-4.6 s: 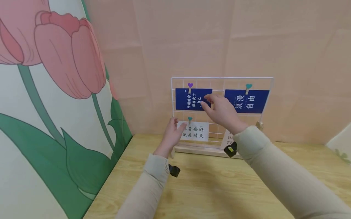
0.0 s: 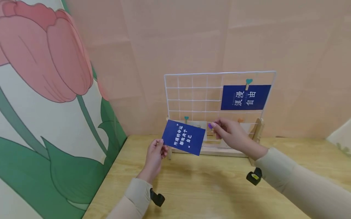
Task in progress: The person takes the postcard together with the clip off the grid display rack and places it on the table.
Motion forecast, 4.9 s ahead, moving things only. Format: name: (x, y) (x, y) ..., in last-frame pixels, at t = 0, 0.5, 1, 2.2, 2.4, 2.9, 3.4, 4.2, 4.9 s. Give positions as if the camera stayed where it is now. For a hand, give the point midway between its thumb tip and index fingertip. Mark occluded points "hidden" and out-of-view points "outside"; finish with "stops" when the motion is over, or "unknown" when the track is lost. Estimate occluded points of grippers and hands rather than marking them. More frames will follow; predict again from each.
blue postcard with small white text: (183, 137) (182, 154) (182, 166) (185, 179) (184, 179) (183, 178) (188, 183) stops
purple heart clip: (211, 127) (224, 148) (234, 169) (234, 177) (235, 178) (237, 178) (239, 180) stops
left hand: (169, 142) (167, 155) (167, 163) (172, 174) (172, 174) (173, 174) (185, 159) (219, 135) unknown
right hand: (218, 127) (231, 149) (240, 170) (242, 177) (243, 178) (244, 176) (239, 164) (249, 121) unknown

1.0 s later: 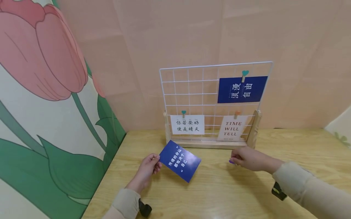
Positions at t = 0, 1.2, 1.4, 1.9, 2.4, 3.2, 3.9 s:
blue postcard with small white text: (180, 161) (183, 173) (182, 174) (181, 172) (186, 176) stops
purple heart clip: (231, 162) (232, 169) (233, 170) (235, 171) (237, 173) stops
left hand: (166, 158) (171, 169) (170, 169) (171, 168) (183, 154) (216, 129) unknown
right hand: (237, 163) (240, 170) (240, 170) (242, 169) (237, 157) (246, 114) unknown

